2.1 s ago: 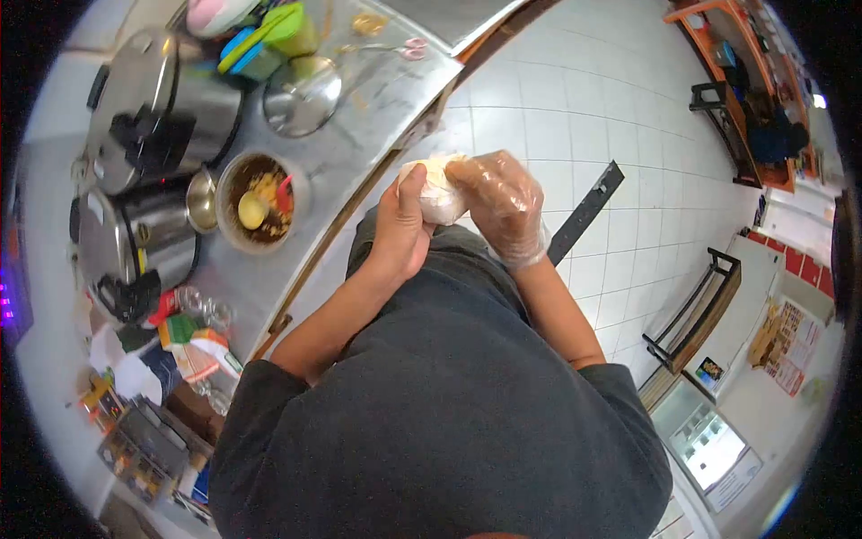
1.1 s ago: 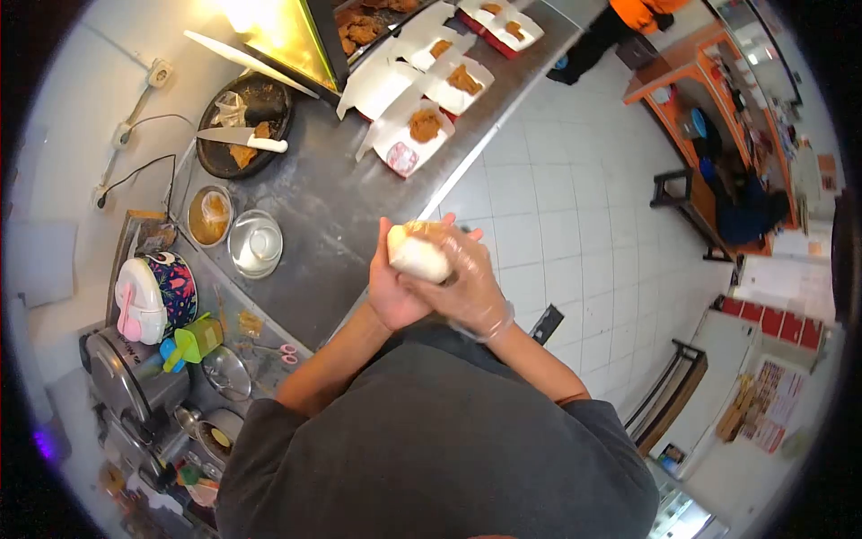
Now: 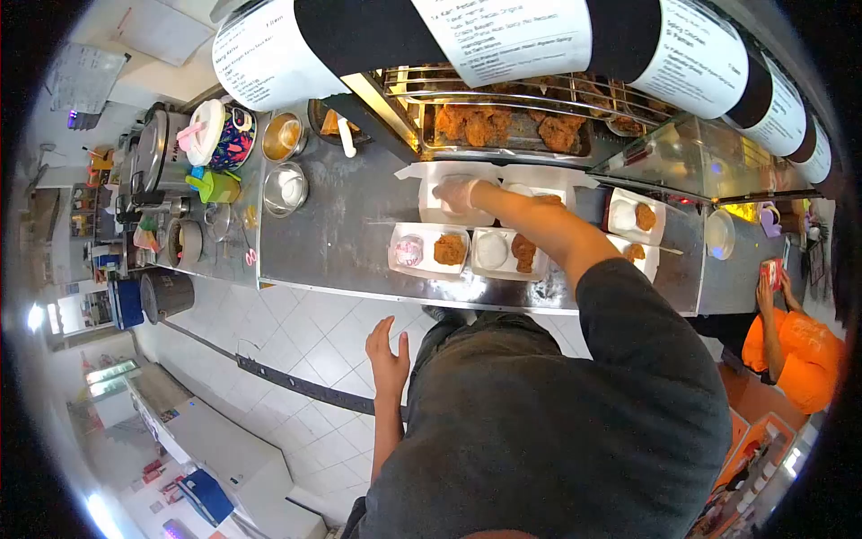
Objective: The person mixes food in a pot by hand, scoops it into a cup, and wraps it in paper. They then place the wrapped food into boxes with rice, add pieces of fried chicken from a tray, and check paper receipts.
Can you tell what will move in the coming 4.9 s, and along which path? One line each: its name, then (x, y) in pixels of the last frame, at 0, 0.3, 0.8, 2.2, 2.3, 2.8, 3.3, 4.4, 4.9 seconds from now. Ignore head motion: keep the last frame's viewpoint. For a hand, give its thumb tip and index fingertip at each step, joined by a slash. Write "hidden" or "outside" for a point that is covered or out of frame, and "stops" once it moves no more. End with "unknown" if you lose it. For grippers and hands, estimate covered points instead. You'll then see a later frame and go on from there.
white paper receipt: (505, 38) (505, 38) (505, 38) (505, 38) (505, 38) (505, 38) (505, 38) (527, 37) (586, 182)
dark fried chicken piece: (559, 133) (559, 133) (559, 133) (559, 133) (559, 133) (559, 133) (553, 131) (575, 273) (581, 330)
left hand: (404, 337)/(392, 319) (414, 312)/(402, 292) (253, 132)/(230, 121) (298, 131)/(265, 82) (330, 153)/(310, 110) (417, 267)/(419, 242) (419, 272)/(420, 247) (497, 57)/(424, 26) (556, 258)/(591, 203)
right hand: (448, 206)/(443, 201) (455, 211)/(448, 209) (478, 214)/(471, 189) (527, 267)/(530, 250) (543, 264)/(548, 248) (543, 251)/(544, 230) (553, 146)/(559, 140) (578, 281)/(586, 265) (588, 338)/(591, 326)

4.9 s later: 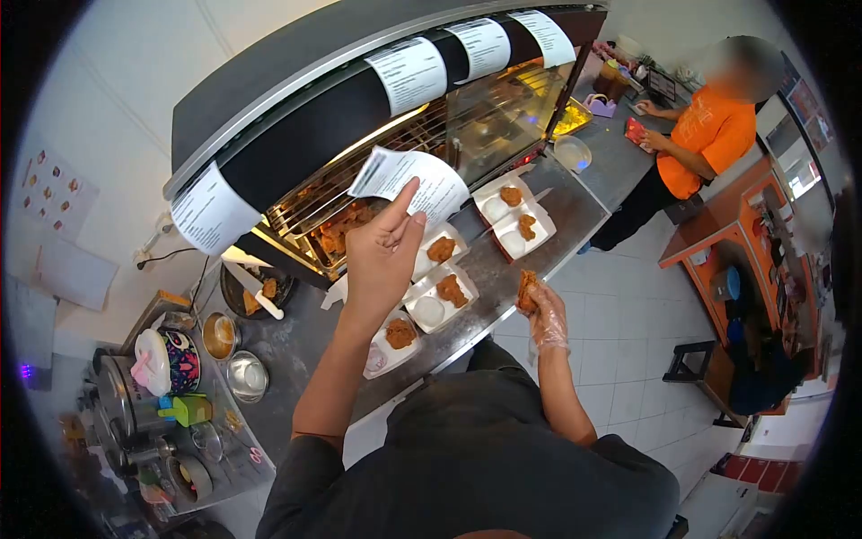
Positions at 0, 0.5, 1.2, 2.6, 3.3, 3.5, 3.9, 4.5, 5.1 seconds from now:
white paper receipt: (415, 183) (517, 132) (555, 117) (561, 135) (534, 153) (503, 190) (343, 318) (312, 317) (345, 295)
dark fried chicken piece: (527, 291) (564, 252) (584, 223) (579, 230) (568, 237) (550, 236) (395, 267) (394, 289) (394, 282)
left hand: (423, 222)/(415, 183) (539, 156)/(530, 123) (576, 135)/(563, 109) (577, 144)/(561, 119) (553, 174)/(539, 148) (519, 211)/(506, 183) (355, 331)/(331, 317) (320, 337)/(302, 318) (354, 318)/(335, 295)
right hand: (532, 287)/(529, 281) (565, 248)/(559, 245) (588, 217)/(579, 216) (586, 223)/(577, 224) (575, 227)/(564, 231) (559, 226)/(547, 232) (396, 273)/(396, 268) (393, 278)/(396, 275) (423, 263)/(416, 254)

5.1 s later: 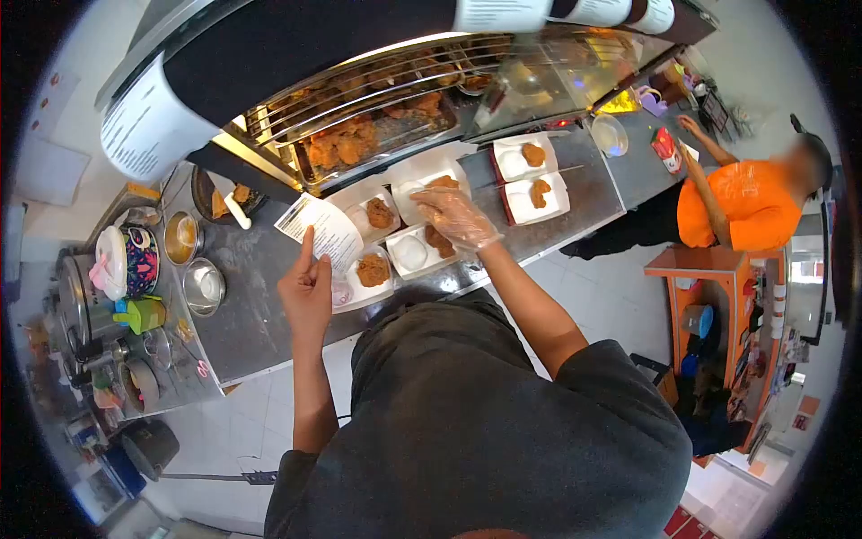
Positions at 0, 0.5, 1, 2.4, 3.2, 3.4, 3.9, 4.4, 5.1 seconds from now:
white paper receipt: (322, 230) (444, 184) (479, 185) (441, 200) (424, 220) (421, 227) (445, 203) (446, 226) (509, 209)
metal tray of fried chicken: hidden hidden hidden hidden hidden (566, 41) (573, 46) (619, 111) (621, 215)
sliding glass warmer door: (552, 84) (552, 84) (536, 81) (376, 103) (350, 115) stops
left hand: (327, 262)/(309, 229) (444, 216)/(432, 178) (483, 211)/(465, 179) (444, 229)/(431, 194) (430, 245)/(410, 216) (428, 255)/(410, 225) (451, 230)/(436, 196) (449, 253)/(432, 222) (510, 237)/(502, 205)
right hand: (422, 208)/(416, 195) (597, 137)/(597, 128) (622, 87)/(627, 79) (532, 101)/(533, 91) (605, 27)/(607, 33) (625, 51)/(619, 55) (629, 57)/(610, 53) (678, 158)/(668, 148) (639, 253)/(638, 256)

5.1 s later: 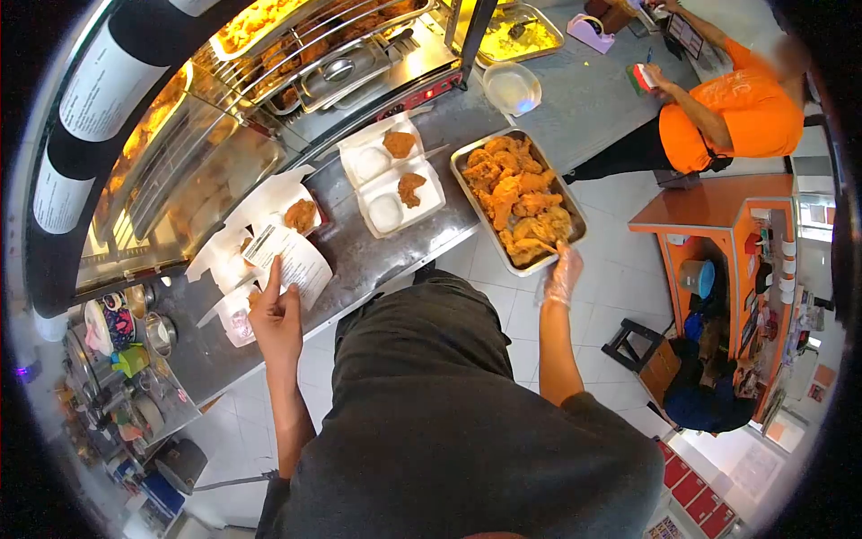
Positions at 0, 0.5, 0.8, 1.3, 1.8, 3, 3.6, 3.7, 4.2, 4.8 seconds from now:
white paper receipt: (288, 260) (274, 283) (269, 285) (261, 295) (262, 283) (261, 286) (221, 327) (208, 336) (172, 358) (161, 337)
metal tray of fried chicken: (517, 199) (483, 181) stops
large golden fried chicken piece: hidden hidden hidden hidden hidden (486, 157) (330, 195) (296, 215) (203, 270) (218, 268)
small fried chicken piece: hidden hidden hidden hidden hidden hidden (306, 205) (275, 225) (243, 262) (224, 287)
left hand: (293, 291)/(276, 260) (277, 306)/(256, 280) (277, 313)/(256, 288) (268, 317)/(246, 295) (265, 306)/(246, 281) (263, 310)/(245, 286) (232, 348)/(212, 329) (219, 356)/(201, 338) (182, 373)/(168, 358) (170, 354)/(159, 339)
right hand: (559, 243)/(559, 247) (549, 196)/(558, 193) (470, 138)/(475, 121) (473, 142)/(469, 131) (463, 157)/(457, 153) (490, 165)/(481, 144) (318, 207)/(319, 197) (284, 228)/(285, 216) (201, 286)/(204, 278) (216, 266)/(220, 260)

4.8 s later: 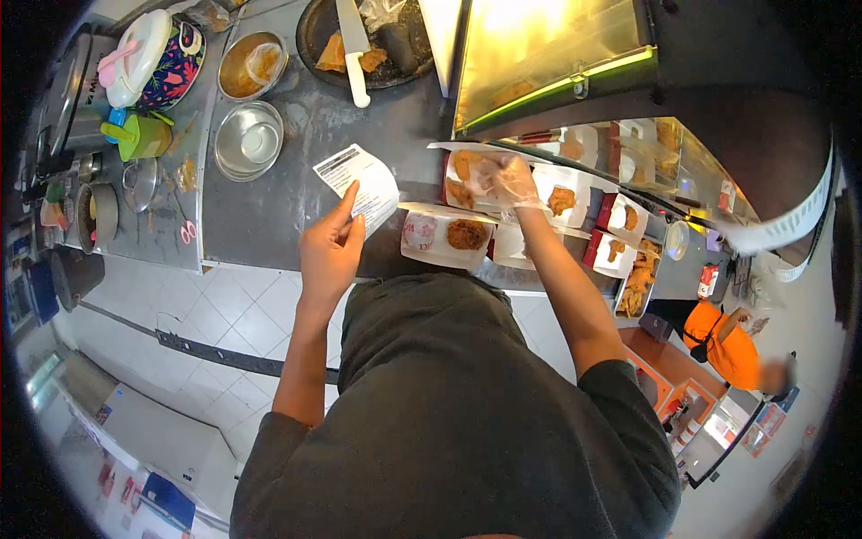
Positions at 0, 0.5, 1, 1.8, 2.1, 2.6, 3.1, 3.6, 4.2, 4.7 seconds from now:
white paper receipt: (360, 185) (367, 190) (375, 204) (353, 202) (384, 211) (586, 248) (647, 276) (653, 283) (646, 285) (637, 271)
large golden fried chicken piece: (467, 164) (483, 173) (499, 186) (508, 181) (512, 179) (648, 286) hidden hidden hidden hidden
left hand: (359, 221)/(353, 184) (366, 224)/(362, 187) (372, 239)/(368, 202) (351, 232)/(340, 195) (372, 236)/(366, 196) (573, 268)/(587, 236) (641, 293)/(652, 268) (649, 299)/(658, 276) (639, 303)/(650, 278) (635, 279)/(645, 258)
right hand: (480, 166)/(479, 161) (505, 179)/(500, 180) (515, 184)/(510, 188) (459, 194)/(461, 190) (493, 205)/(499, 195) (649, 287)/(643, 285) (661, 257)/(658, 257) (658, 254)/(656, 252) (661, 255)/(659, 250) (667, 260)/(668, 257)

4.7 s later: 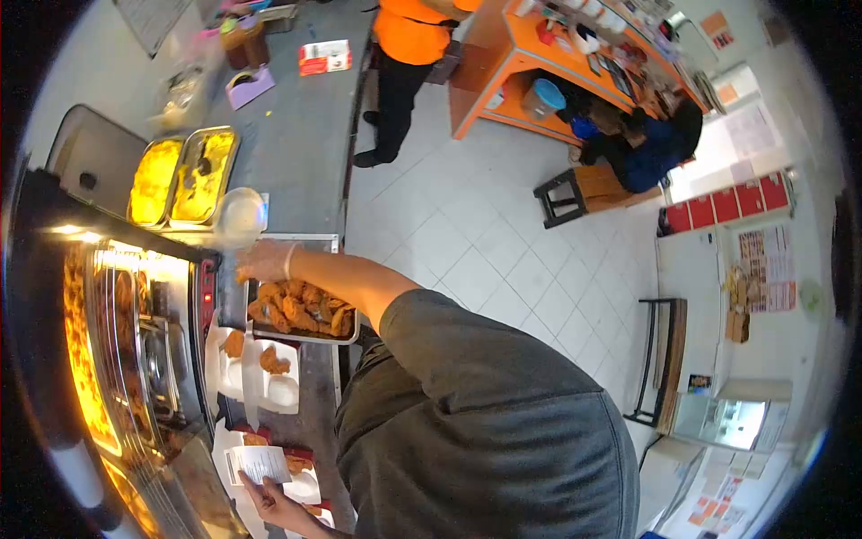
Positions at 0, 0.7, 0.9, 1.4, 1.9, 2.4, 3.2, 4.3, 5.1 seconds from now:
white paper receipt: (259, 465) (252, 438) (254, 447) (268, 538) outside outside outside (247, 468) (294, 528)
metal tray of fried chicken: (302, 307) (302, 307) (302, 307) (302, 307) (302, 307) (302, 307) (302, 307) (330, 287) (117, 351)
golden fried chicken piece: hidden (295, 273) (296, 279) (234, 466) outside (263, 504) hidden hidden hidden
left hand: (265, 482)/(242, 472) (256, 457)/(232, 442) (258, 466)/(234, 451) outside outside outside outside (266, 479)/(239, 470) (314, 532)/(289, 535)
right hand: (252, 279)/(251, 270) (293, 284)/(293, 291) (290, 293)/(288, 299) (233, 464)/(228, 461) outside (270, 513)/(270, 509) outside (395, 254)/(396, 254) (109, 366)/(113, 350)

